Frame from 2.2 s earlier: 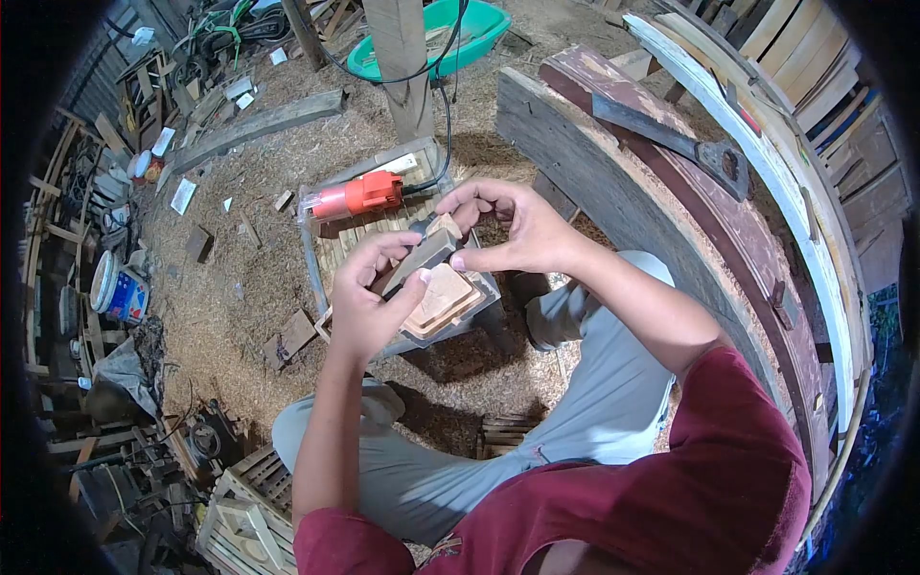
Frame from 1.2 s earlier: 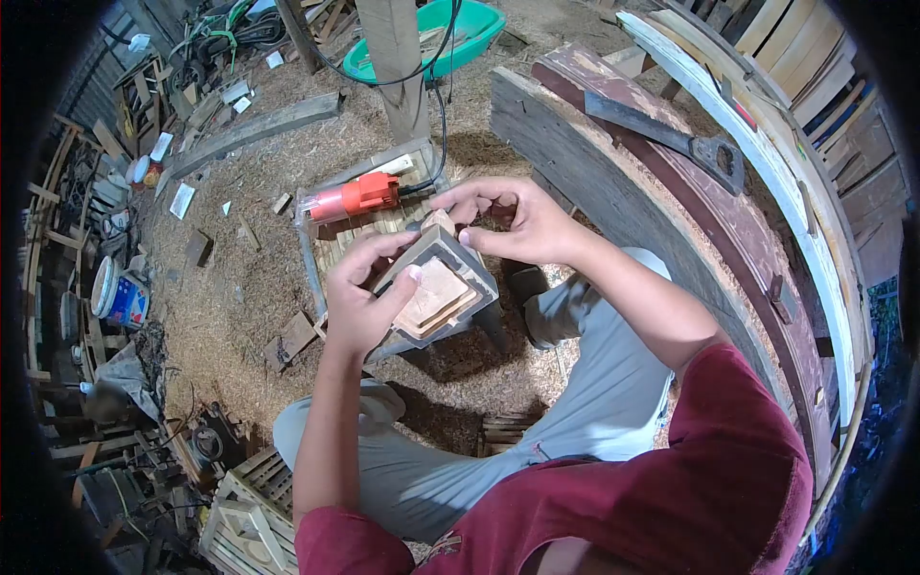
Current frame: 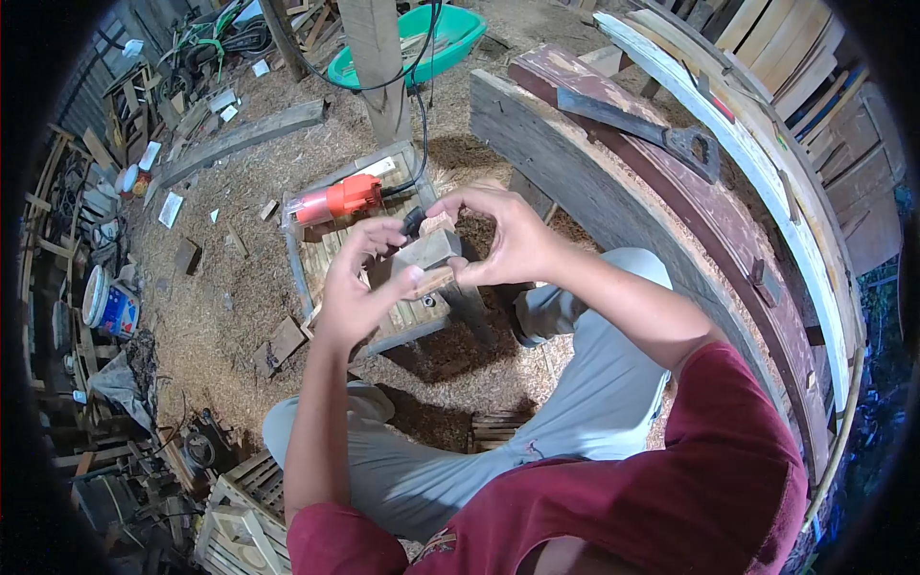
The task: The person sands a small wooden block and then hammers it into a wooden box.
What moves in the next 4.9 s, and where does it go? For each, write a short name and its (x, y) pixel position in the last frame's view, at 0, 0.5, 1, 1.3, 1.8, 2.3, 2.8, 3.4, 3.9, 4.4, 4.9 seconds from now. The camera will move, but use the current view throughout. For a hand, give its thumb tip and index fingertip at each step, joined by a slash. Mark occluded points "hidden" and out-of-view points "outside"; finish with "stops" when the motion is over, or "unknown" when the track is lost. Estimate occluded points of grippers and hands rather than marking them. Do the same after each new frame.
dark wooden box: (425, 264) (418, 292) (396, 244) (441, 247) (709, 242) (738, 221) (744, 227) stops
small light wooden block: (437, 226) (427, 291) (430, 261) (507, 267) (768, 285) (777, 280) (800, 304) (476, 301) (277, 299) (267, 293) (265, 287)
left hand: (414, 268)/(400, 231) (399, 251)/(420, 262) (351, 233)/(363, 222) (399, 238)/(410, 218) (705, 231)/(696, 212) (749, 212)/(731, 204) (765, 225)/(754, 204) (461, 306)/(467, 296) (265, 297)/(270, 311) (256, 291)/(261, 296) (254, 286)/(262, 295)
right hand: (458, 263)/(435, 212) (453, 319)/(433, 289) (449, 289)/(443, 265) (515, 293)/(519, 274) (764, 303)/(774, 287) (772, 293)/(782, 281) (795, 316)/(806, 306) (550, 344)/(563, 316) (351, 310)/(348, 304) (332, 322)/(329, 316) (337, 319)/(330, 312)

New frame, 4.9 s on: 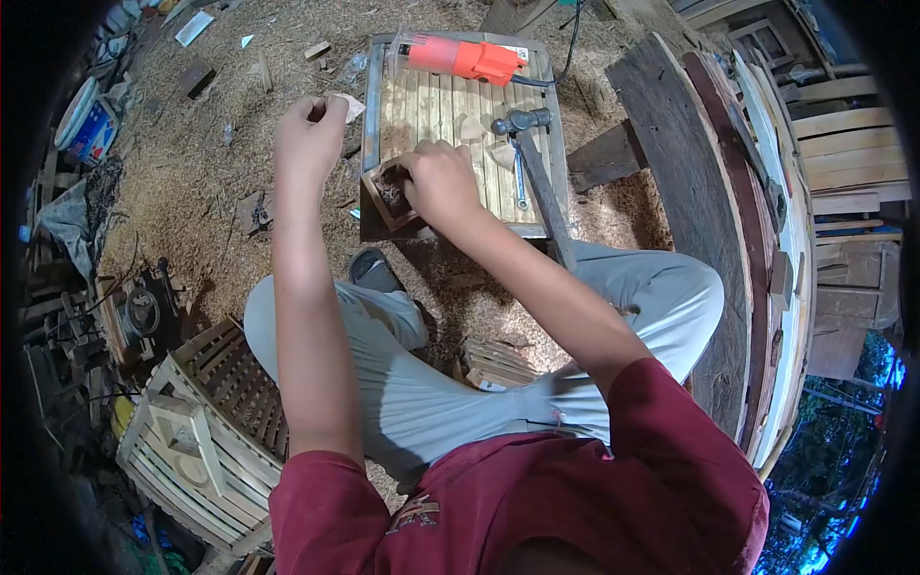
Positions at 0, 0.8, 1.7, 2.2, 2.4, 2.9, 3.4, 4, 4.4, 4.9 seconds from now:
small light wooden block: (349, 108) (352, 121) hidden hidden hidden hidden (790, 413) (791, 413) (801, 377) (811, 332)
ball-peen hammer: (538, 178) (538, 178) (538, 178) (537, 166) (538, 157) (732, 344) (727, 474) (765, 489) (799, 407) (792, 388)
small thin nail: hidden (422, 154) (510, 129) (530, 114) hidden hidden hidden hidden (800, 396) hidden
left hand: (339, 99)/(335, 117) (351, 99)/(343, 116) (506, 139)/(501, 133) (522, 116)/(512, 113) (553, 99)/(535, 90) (653, 174)/(655, 165) (792, 412)/(799, 409) (793, 425)/(798, 419) (794, 390)/(803, 391) (799, 343)/(819, 329)
right hand: (415, 183)/(408, 172) (429, 152)/(429, 153) (522, 132)/(523, 127) (534, 192)/(550, 181) (534, 183)/(550, 174) (735, 352)/(723, 355) (730, 474)/(724, 475) (764, 484)/(764, 483) (800, 406)/(800, 403) (792, 381)/(792, 384)

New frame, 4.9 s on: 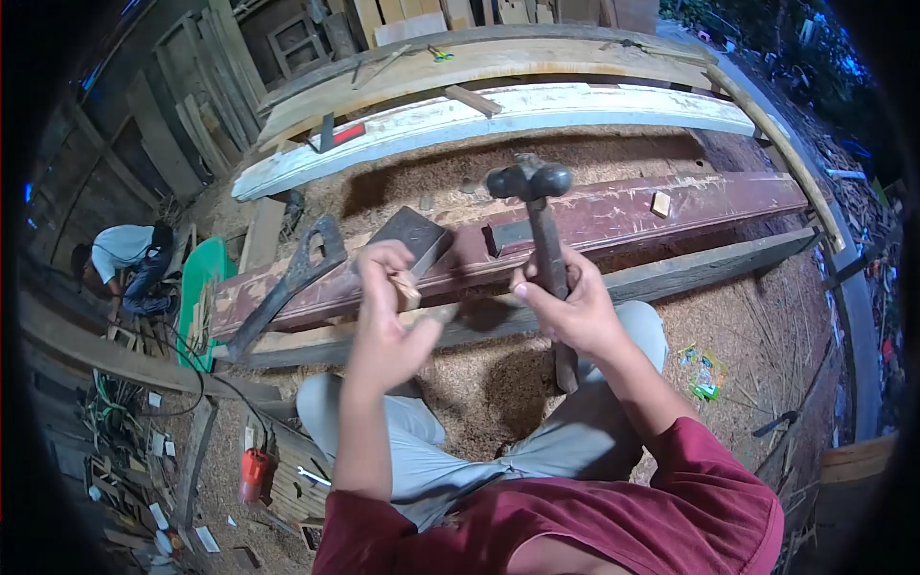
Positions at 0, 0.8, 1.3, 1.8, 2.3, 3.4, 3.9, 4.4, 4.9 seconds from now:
small light wooden block: (404, 290) (386, 270) (392, 269) (413, 267) (422, 264) (422, 268) stops
ball-peen hammer: (548, 262) (595, 268) (574, 265) (578, 265) stops
left hand: (427, 308)/(401, 264) (389, 298)/(377, 245) (376, 289)/(383, 257) (413, 291)/(407, 263) (424, 290)/(416, 264) (424, 286)/(416, 265) (427, 289)/(417, 268) stops
right hand: (517, 289)/(533, 272) (568, 266)/(585, 257) (548, 266)/(567, 257) stops

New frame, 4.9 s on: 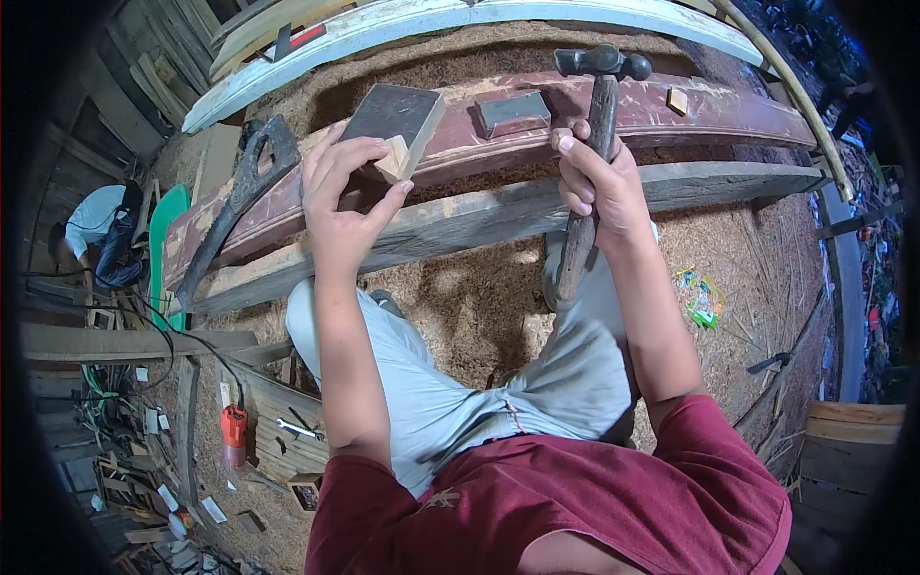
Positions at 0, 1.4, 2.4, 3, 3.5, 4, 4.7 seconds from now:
dark wooden box: (394, 131) (388, 123) (382, 119) (359, 95) (357, 96) (367, 119) (365, 120)
small light wooden block: (392, 158) (412, 136) (357, 107) (323, 70) (322, 74) (358, 90) (376, 138)
ball-peen hammer: (594, 160) (598, 166) (613, 160) (610, 163) (610, 163) (611, 164) (610, 176)
left hand: (401, 185)/(386, 152) (433, 160)/(403, 136) (378, 135)/(344, 108) (343, 96)/(312, 76) (343, 98)/(313, 85) (371, 123)/(344, 96) (371, 163)/(369, 133)
right hand: (560, 140)/(583, 134) (566, 138)/(589, 138) (582, 136)/(600, 137) (578, 136)/(601, 136) (579, 137)/(600, 139) (582, 137)/(597, 139) (587, 138)/(598, 138)

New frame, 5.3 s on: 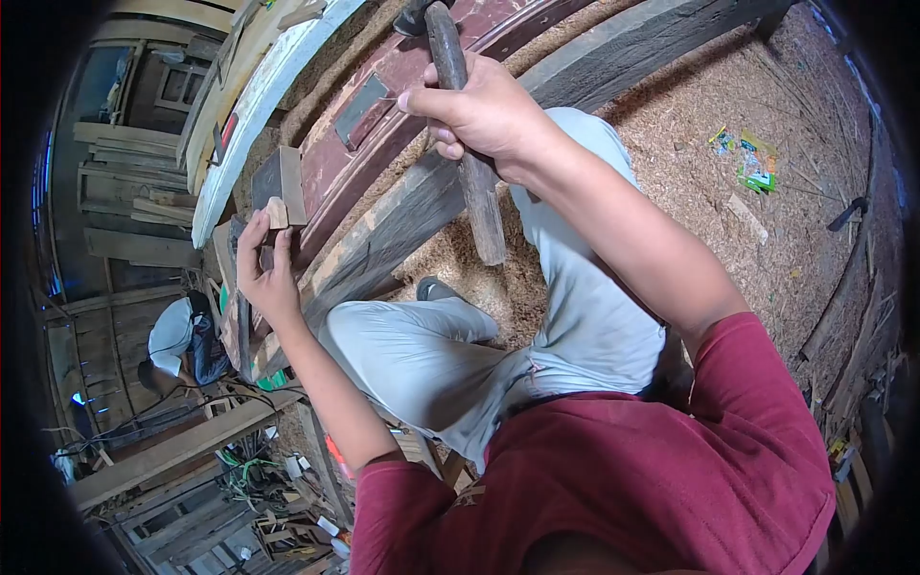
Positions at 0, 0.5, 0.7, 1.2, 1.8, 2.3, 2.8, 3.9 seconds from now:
small light wooden block: (276, 213) (276, 213) (276, 215) (276, 215) (275, 218) (266, 223) (265, 227) (266, 231)
ball-peen hammer: (463, 115) (462, 115) (461, 114) (461, 114) (459, 105) (450, 103) (434, 119) (428, 123)
left hand: (282, 233)/(267, 217) (283, 234)/(265, 217) (284, 233)/(269, 222) (288, 234)/(268, 219) (287, 235)/(269, 223) (268, 252)/(261, 230) (301, 236)/(266, 228) (289, 226)/(265, 227)
right hand: (399, 105)/(421, 85) (401, 107)/(423, 83) (401, 104)/(425, 83) (399, 103)/(427, 81) (397, 104)/(431, 84) (393, 108)/(419, 88) (388, 117)/(416, 97) (391, 122)/(408, 101)

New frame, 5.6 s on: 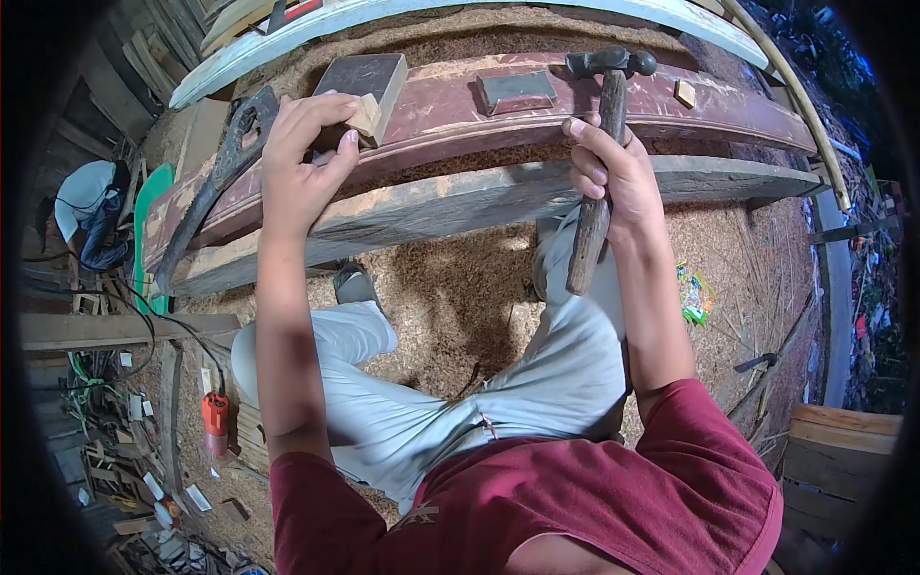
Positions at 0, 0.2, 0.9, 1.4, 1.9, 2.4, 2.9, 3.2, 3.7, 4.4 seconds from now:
ball-peen hammer: (604, 158) (603, 159) (603, 159) (604, 159) (601, 154) (564, 163) (557, 165) (554, 167) (555, 165) (551, 158)
small thin nail: hidden hidden hidden hidden hidden (495, 179) (390, 127) (337, 106) (356, 102) (354, 104)
left hand: (350, 135)/(350, 114) (350, 135)/(350, 114) (351, 135)/(353, 110) (341, 139)/(346, 102) (332, 147)/(323, 110) (475, 183)/(483, 170) (387, 140)/(390, 132) (332, 102)/(324, 96) (344, 97)/(337, 92) (345, 101)/(337, 98)
right hand: (573, 127)/(597, 126) (573, 127)/(597, 127) (571, 128)/(597, 126) (572, 128)/(598, 127) (561, 132)/(594, 123) (503, 185)/(540, 153) (499, 185)/(538, 155) (500, 178)/(536, 155) (505, 176)/(534, 152) (527, 151)/(524, 164)

